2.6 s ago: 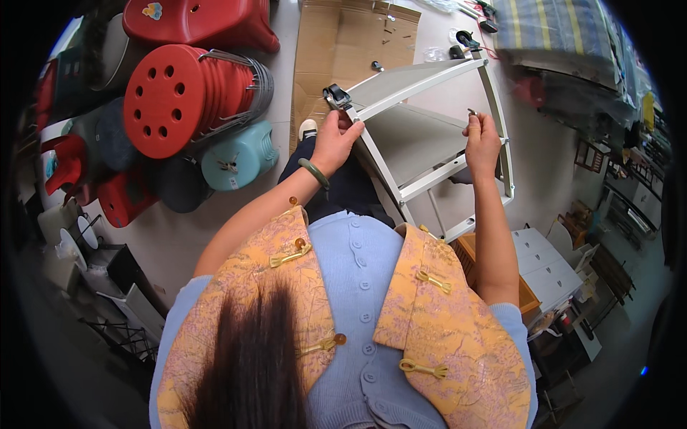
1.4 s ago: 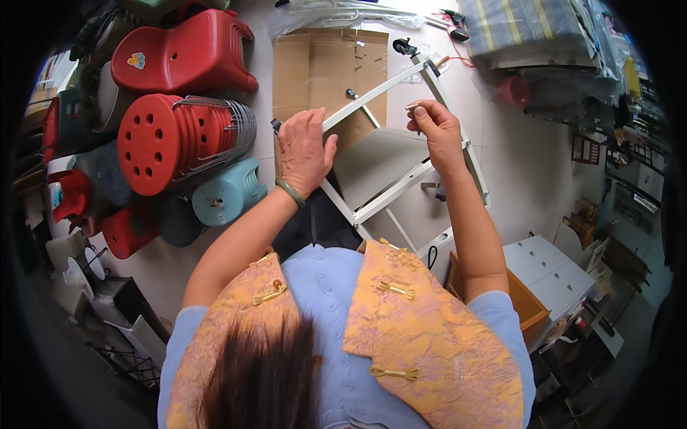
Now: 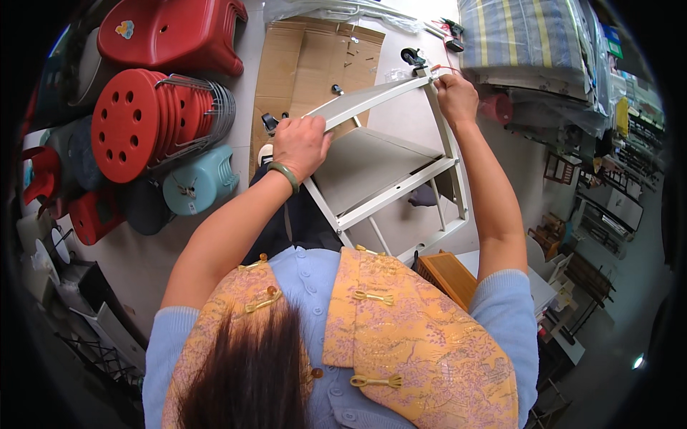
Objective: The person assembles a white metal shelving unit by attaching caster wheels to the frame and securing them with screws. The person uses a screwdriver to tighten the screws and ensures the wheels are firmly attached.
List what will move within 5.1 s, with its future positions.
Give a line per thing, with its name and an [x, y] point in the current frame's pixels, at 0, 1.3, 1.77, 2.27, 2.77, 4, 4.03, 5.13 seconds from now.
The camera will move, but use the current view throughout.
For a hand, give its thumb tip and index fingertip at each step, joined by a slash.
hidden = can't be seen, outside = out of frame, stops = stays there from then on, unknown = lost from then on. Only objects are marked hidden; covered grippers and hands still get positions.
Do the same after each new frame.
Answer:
small metal hex key: [436, 79] [445, 79] [441, 77] [440, 86] [442, 88] [437, 69] [440, 75] [452, 85]
right hand: [437, 82]/[440, 84] [441, 59]/[448, 75] [436, 79]/[444, 60] [436, 98]/[448, 80] [445, 115]/[444, 81] [421, 50]/[437, 47] [431, 52]/[444, 52] [458, 68]/[458, 81]

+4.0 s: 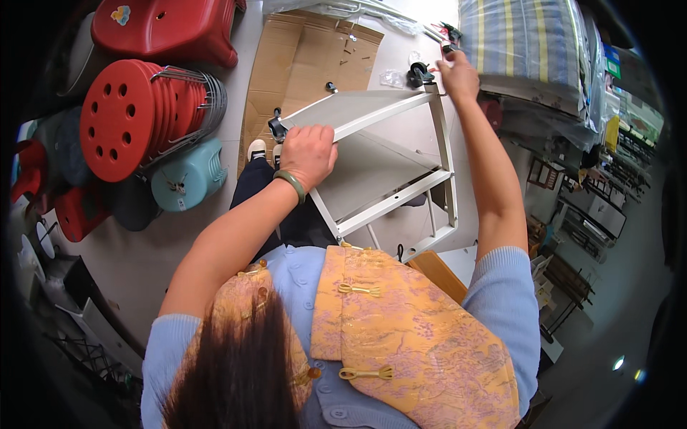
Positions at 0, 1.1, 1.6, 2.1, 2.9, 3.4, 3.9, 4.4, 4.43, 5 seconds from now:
small metal hex key: [443, 89] [452, 98] [440, 107] [423, 84] [443, 92] [442, 99] [445, 93] [446, 94] [446, 94] [432, 77]
right hand: [437, 66]/[449, 66] [460, 82]/[459, 94] [426, 127]/[441, 127] [414, 76]/[433, 86] [450, 99]/[443, 82] [441, 97]/[450, 95] [452, 101]/[451, 98] [455, 99]/[451, 95] [455, 100]/[450, 95] [436, 83]/[429, 74]

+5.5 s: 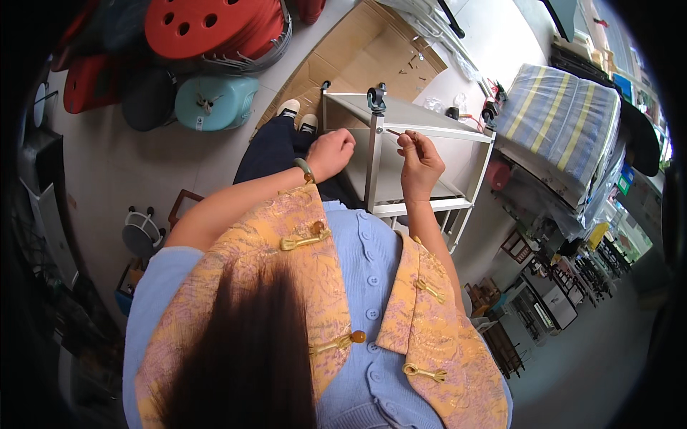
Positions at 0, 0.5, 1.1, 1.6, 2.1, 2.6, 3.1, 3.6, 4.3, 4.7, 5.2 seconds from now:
white metal shelving cart with casters: [408, 168] [402, 170] [396, 169] [394, 169] [391, 169] [421, 180] [443, 200] [419, 194] stops
small metal hex key: [394, 133] [384, 131] [388, 132] [388, 127] [387, 127] [408, 139] [431, 154] [479, 216] [472, 201] [471, 198] [464, 208]
left hand: [352, 141]/[351, 139] [363, 145]/[361, 145] [391, 126]/[390, 130] [393, 124]/[388, 127] [393, 129]/[385, 126] [383, 123]/[377, 119] [414, 147]/[418, 152] [393, 207]/[391, 197] [398, 208]/[388, 201] [397, 207]/[388, 200] [396, 202]/[389, 196]
right hand: [404, 136]/[405, 132] [390, 136]/[395, 132] [389, 139]/[395, 140] [389, 131]/[404, 140] [390, 128]/[402, 141] [383, 134]/[389, 136] [431, 164]/[431, 156] [478, 219]/[478, 216] [475, 205]/[473, 203] [474, 201]/[473, 201] [465, 211]/[474, 207]

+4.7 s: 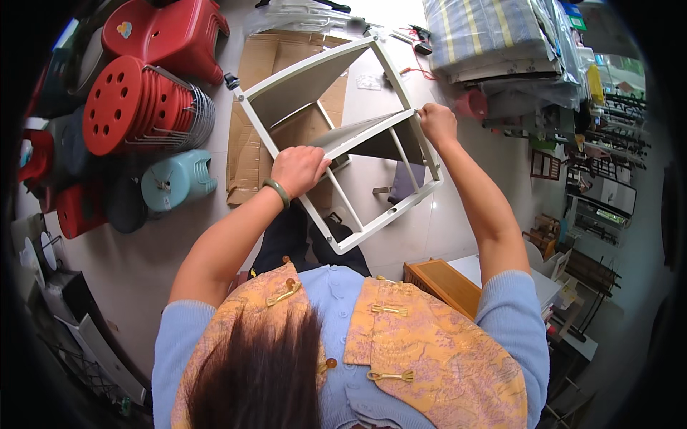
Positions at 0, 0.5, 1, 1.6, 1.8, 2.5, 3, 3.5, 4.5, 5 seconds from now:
small metal hex key: [418, 112] [414, 123] [413, 89] [416, 119] [418, 116] [424, 104] [405, 95] [412, 116] [408, 92] [418, 114]
left hand: [327, 161]/[315, 162] [323, 157]/[316, 158] [302, 191]/[280, 188] stops
right hand: [423, 111]/[423, 114] [416, 125]/[423, 115] [410, 83]/[412, 83] [421, 137]/[424, 135] [396, 124]/[399, 120] [438, 110]/[441, 107] [388, 83]/[395, 77] [412, 132]/[417, 128] [393, 78]/[401, 75] [422, 136]/[429, 127]

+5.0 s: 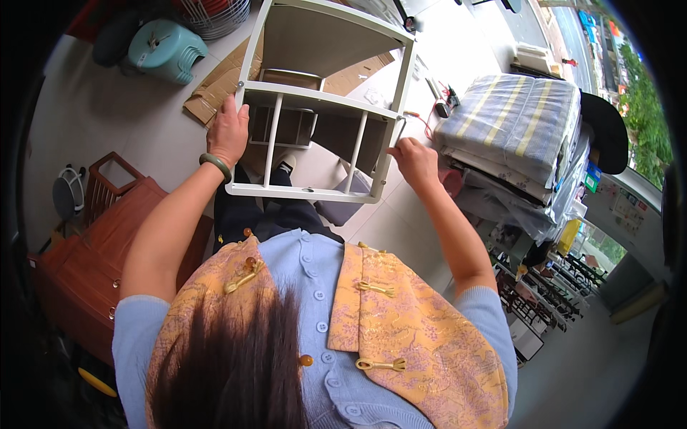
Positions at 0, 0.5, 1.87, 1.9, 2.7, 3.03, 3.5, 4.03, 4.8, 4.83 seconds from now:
white metal shelving cart with casters: [319, 104] [321, 102] [315, 100] [314, 100] [285, 101] [283, 101] [285, 99] [285, 93] [280, 98] [281, 98]
small metal hex key: [401, 129] [398, 102] [408, 121] [406, 122] [261, 85] [260, 86] [261, 87] [252, 94] [259, 84] [258, 84]
left hand: [245, 106]/[235, 97] [245, 107]/[235, 98] [255, 108]/[242, 98] [256, 108]/[242, 98] [270, 116]/[254, 90] [270, 117]/[255, 92] [270, 118]/[255, 93] [270, 118]/[255, 91] [260, 123]/[253, 115] [260, 123]/[253, 115]
right hand: [390, 149]/[402, 147] [391, 82]/[401, 87] [413, 124]/[413, 123] [413, 125]/[413, 124] [267, 85]/[273, 85] [265, 88]/[270, 88] [267, 90]/[270, 89] [250, 115]/[257, 91] [266, 86]/[270, 84] [265, 86]/[268, 84]

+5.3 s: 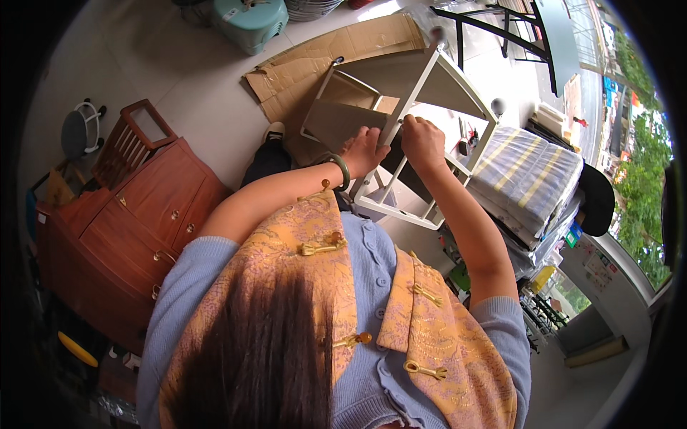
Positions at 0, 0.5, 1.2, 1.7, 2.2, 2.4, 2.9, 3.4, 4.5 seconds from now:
small metal hex key: [401, 121] [397, 129] [402, 104] [403, 124] [394, 138] [393, 129] [403, 125] [397, 124] [408, 122]
left hand: [386, 149]/[378, 136] [389, 139]/[384, 139] [401, 100]/[393, 98] [394, 109]/[394, 106] [392, 147]/[390, 148] [380, 133]/[380, 138] [395, 122]/[395, 114] [394, 132]/[390, 121] [385, 139]/[382, 119]
right hand: [406, 127]/[410, 127] [401, 116]/[400, 124] [411, 126]/[405, 116] [403, 129]/[409, 131] [399, 121]/[408, 128] [388, 134]/[408, 129] [420, 112]/[408, 127] [405, 131]/[416, 127] [413, 113]/[407, 126]

